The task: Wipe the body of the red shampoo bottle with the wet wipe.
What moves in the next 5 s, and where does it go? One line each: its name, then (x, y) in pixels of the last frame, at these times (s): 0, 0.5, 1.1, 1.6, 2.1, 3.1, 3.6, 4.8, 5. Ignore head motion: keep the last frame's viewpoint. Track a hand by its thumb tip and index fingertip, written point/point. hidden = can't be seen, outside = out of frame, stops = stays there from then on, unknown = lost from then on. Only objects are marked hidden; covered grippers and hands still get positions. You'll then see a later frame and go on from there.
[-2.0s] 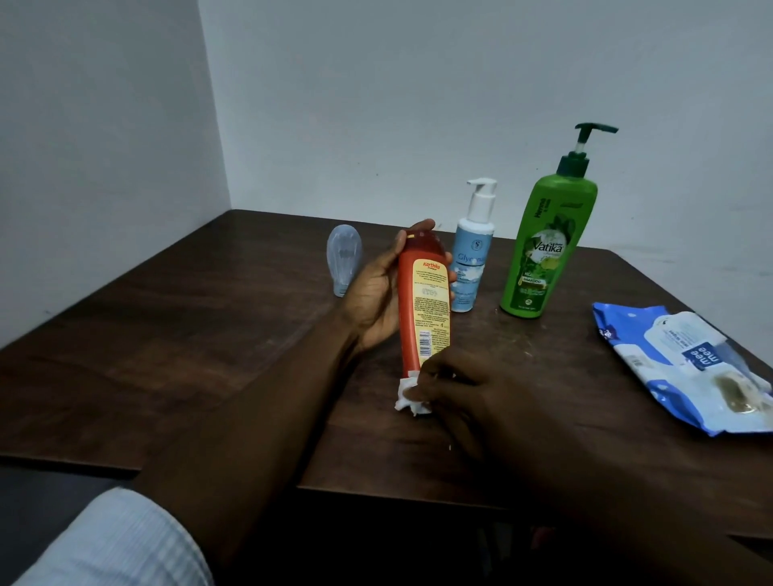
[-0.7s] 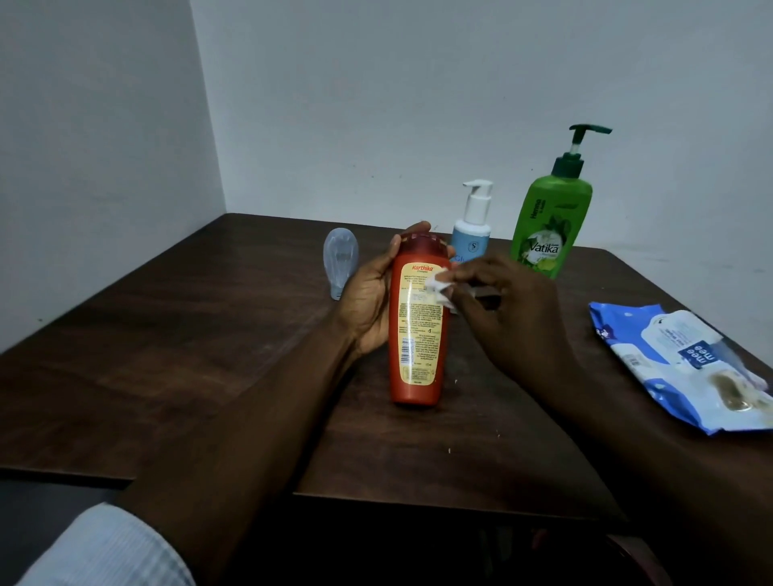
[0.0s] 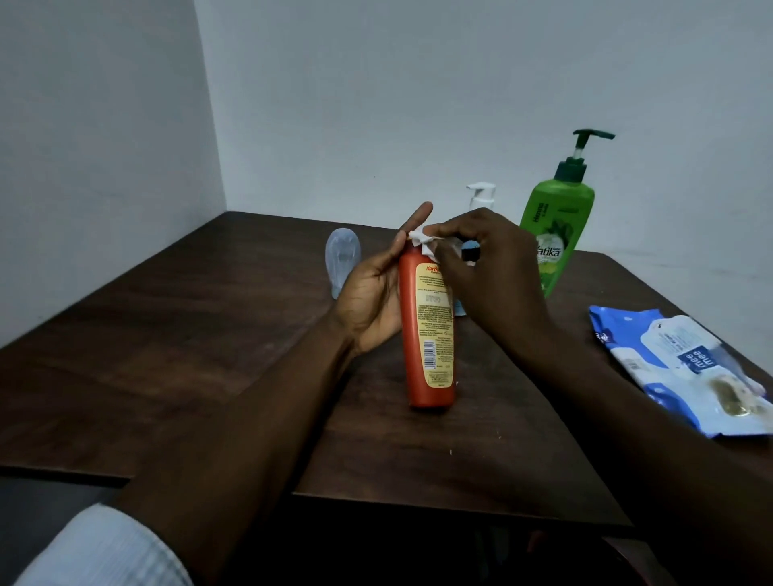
red shampoo bottle: (428, 321) (433, 333) (416, 322) (422, 322) (422, 322) (414, 321) (411, 314) stops
white wet wipe: (423, 240) (400, 245) (413, 241) (427, 285) (424, 377) (420, 254) (416, 237) (401, 366) (401, 389)
left hand: (409, 241)/(433, 219) (403, 239)/(427, 231) (408, 240)/(424, 214) (414, 250)/(419, 230) (410, 253)/(415, 233) (401, 244)/(423, 227) (396, 234)/(419, 219) stops
right hand: (439, 238)/(431, 226) (407, 256)/(403, 252) (421, 232)/(426, 222) (434, 294)/(437, 277) (428, 402)/(424, 374) (431, 256)/(430, 246) (429, 239)/(425, 227) (417, 380)/(406, 363) (419, 400)/(405, 386)

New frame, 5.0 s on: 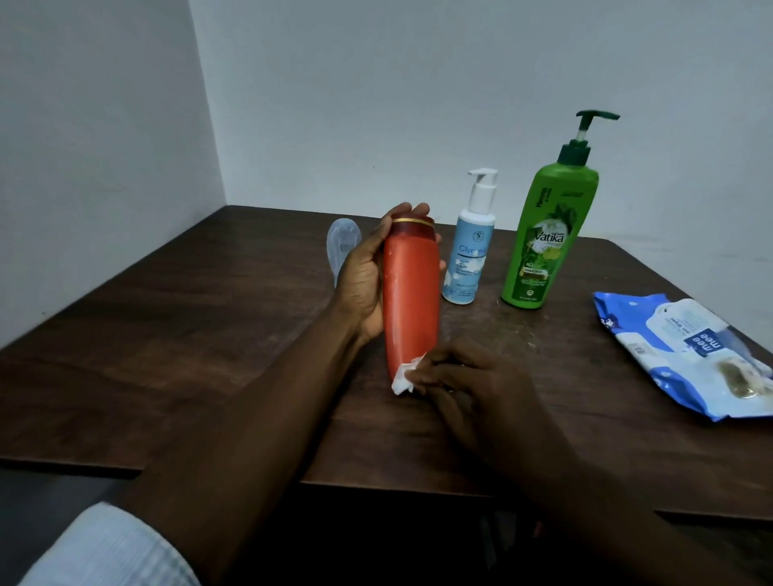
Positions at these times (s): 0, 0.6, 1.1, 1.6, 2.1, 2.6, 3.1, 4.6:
red shampoo bottle: (411, 300) (408, 295) (406, 305) (415, 306) (416, 293) (419, 298) (433, 297) (459, 308)
white wet wipe: (406, 377) (399, 369) (384, 267) (389, 237) (407, 314) (422, 366) (450, 353) (439, 224)
left hand: (398, 221)/(419, 210) (390, 223)/(407, 214) (388, 224)/(403, 212) (399, 224)/(406, 196) (408, 226)/(409, 210) (397, 221)/(412, 216) (413, 227)/(421, 210) (452, 271)/(451, 218)
right hand: (424, 388)/(410, 374) (416, 379)/(402, 364) (400, 271)/(390, 261) (397, 233)/(395, 221) (415, 326)/(407, 312) (431, 382)/(422, 364) (456, 368)/(451, 343) (455, 238)/(449, 224)

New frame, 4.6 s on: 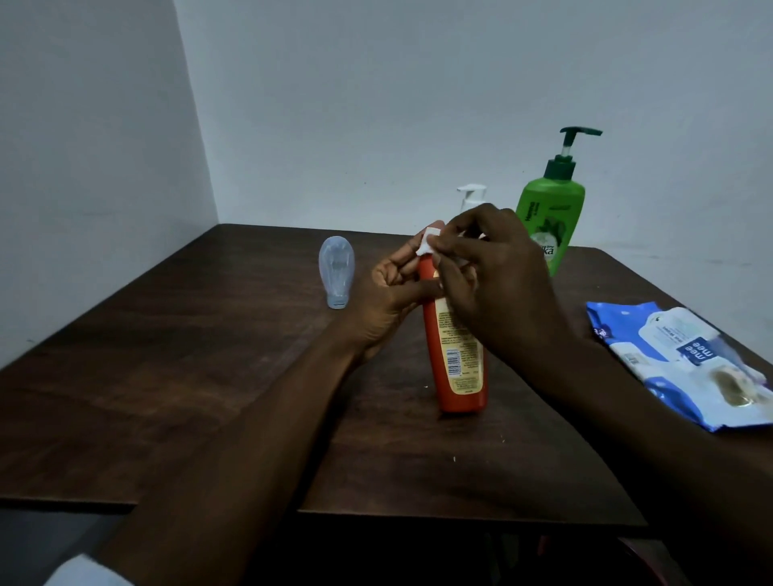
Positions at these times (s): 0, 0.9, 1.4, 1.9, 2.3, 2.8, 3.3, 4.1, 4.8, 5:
red shampoo bottle: (452, 324) (453, 322) (458, 315) (454, 314) (449, 311) (458, 315) (451, 317) (444, 315) stops
white wet wipe: (429, 242) (458, 242) (473, 235) (464, 233) (463, 216) (462, 226) (457, 230) (447, 358) (436, 285) (449, 240)
left hand: (444, 287)/(441, 234) (442, 291)/(443, 232) (448, 282)/(445, 220) (471, 286)/(448, 222) (451, 283)/(443, 230) (426, 281)/(451, 252) (431, 262)/(443, 239) (429, 261)/(438, 243) (424, 257)/(439, 239) (428, 252)/(440, 233)
right hand: (445, 256)/(438, 241) (474, 245)/(466, 234) (485, 246)/(491, 218) (480, 240)/(486, 222) (476, 225)/(476, 212) (472, 230)/(472, 219) (468, 232)/(472, 223) (463, 381)/(442, 362) (459, 293)/(452, 272) (471, 245)/(466, 226)

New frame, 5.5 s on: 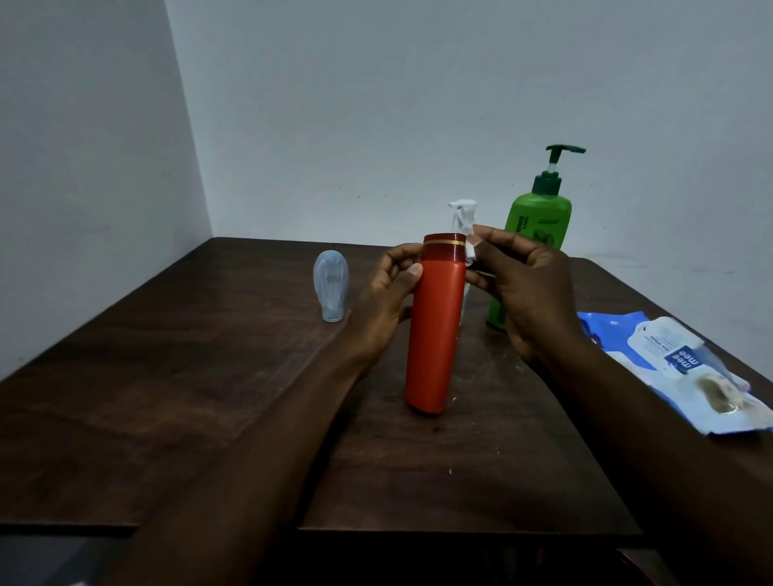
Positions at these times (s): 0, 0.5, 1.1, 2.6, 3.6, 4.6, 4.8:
red shampoo bottle: (435, 324) (424, 324) (422, 321) (427, 306) (423, 307) (403, 301) (399, 296)
white wet wipe: (466, 236) (438, 225) (421, 241) (422, 251) (416, 246) (434, 344) (439, 339)
left hand: (419, 263)/(425, 248) (454, 293)/(433, 243) (444, 295)/(434, 265) (434, 307)/(428, 270) (398, 254)/(430, 250) (390, 263)/(419, 271) (381, 260)/(400, 262)
right hand: (476, 242)/(474, 230) (464, 231)/(453, 217) (447, 228)/(427, 220) (454, 259)/(429, 244) (435, 260)/(423, 239) (447, 349)/(439, 329) (452, 338)/(447, 320)

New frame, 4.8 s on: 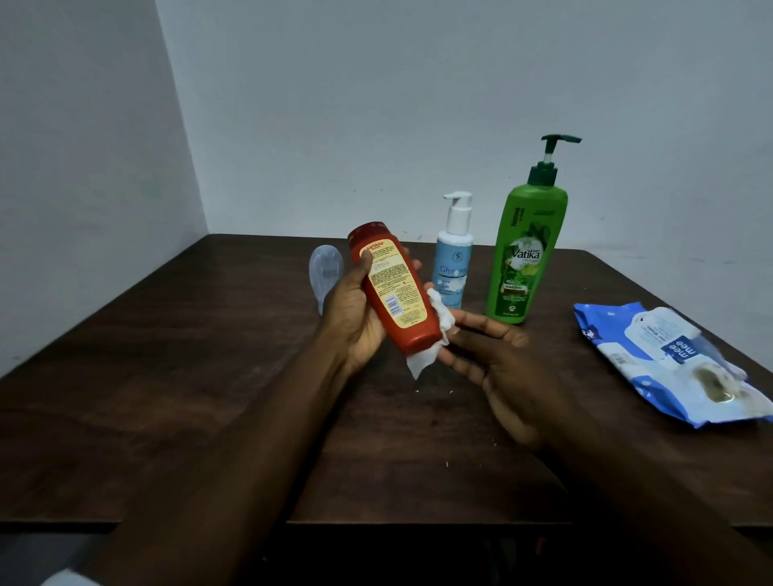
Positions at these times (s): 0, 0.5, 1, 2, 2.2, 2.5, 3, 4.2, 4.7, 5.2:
red shampoo bottle: (395, 290) (409, 278) (404, 276) (405, 276) (412, 276) (406, 272) (405, 261) (390, 253) stops
white wet wipe: (435, 332) (470, 266) (445, 268) (444, 277) (458, 271) (443, 295) (432, 341) (401, 296) (400, 293) (408, 287)
left hand: (376, 254)/(395, 255) (410, 267)/(406, 267) (404, 266)/(405, 265) (400, 267)/(407, 266) (402, 265)/(408, 262) (398, 263)/(402, 264) (402, 260)/(400, 243) (370, 273)/(363, 244) (374, 279)/(368, 250) (370, 274)/(359, 239)
right hand: (448, 331)/(443, 312) (474, 271)/(477, 248) (465, 286)/(462, 257) (465, 289)/(460, 265) (465, 282)/(463, 255) (454, 297)/(459, 280) (447, 334)/(449, 320) (396, 289)/(405, 276) (395, 285)/(407, 270) (404, 283)/(413, 264)

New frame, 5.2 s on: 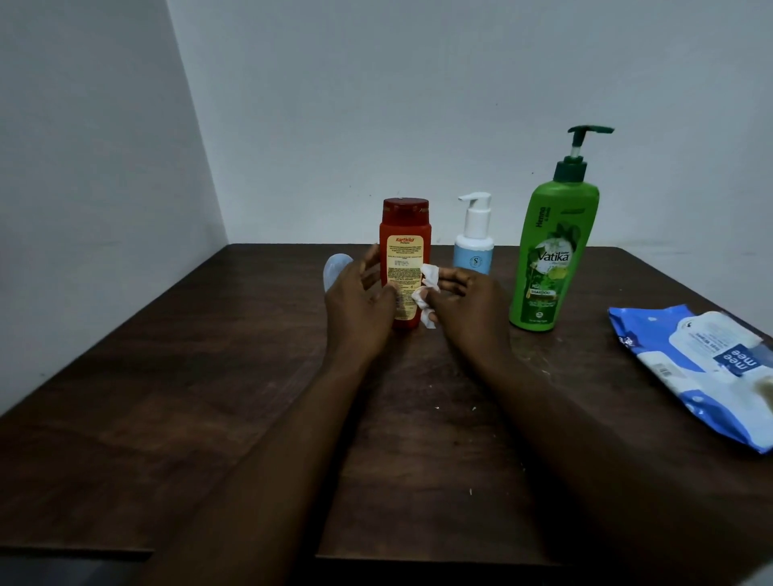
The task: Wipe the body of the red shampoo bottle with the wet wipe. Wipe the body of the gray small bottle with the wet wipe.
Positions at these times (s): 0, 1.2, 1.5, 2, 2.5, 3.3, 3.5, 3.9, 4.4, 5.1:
white wet wipe: (426, 295) (433, 286) (432, 284) (455, 265) (453, 277) (428, 325) (436, 332) (432, 326) (452, 263) (417, 290)
small gray bottle: (335, 272) (335, 272) (342, 277) (423, 278) (466, 323) (449, 304) (461, 307) (459, 298) (452, 308) (423, 323)
left hand: (386, 283)/(373, 247) (372, 315)/(334, 296) (361, 305)/(331, 289) (443, 317)/(411, 284) (462, 343)/(430, 317) (462, 356)/(419, 316) (464, 359)/(425, 315) (460, 356)/(426, 311) (457, 349)/(429, 311) (441, 338)/(413, 307)
right hand: (421, 291)/(431, 270) (432, 284)/(443, 256) (437, 276)/(436, 254) (471, 250)/(470, 233) (475, 286)/(468, 261) (451, 324)/(439, 304) (460, 338)/(442, 317) (453, 327)/(451, 309) (473, 259)/(474, 240) (433, 286)/(425, 271)

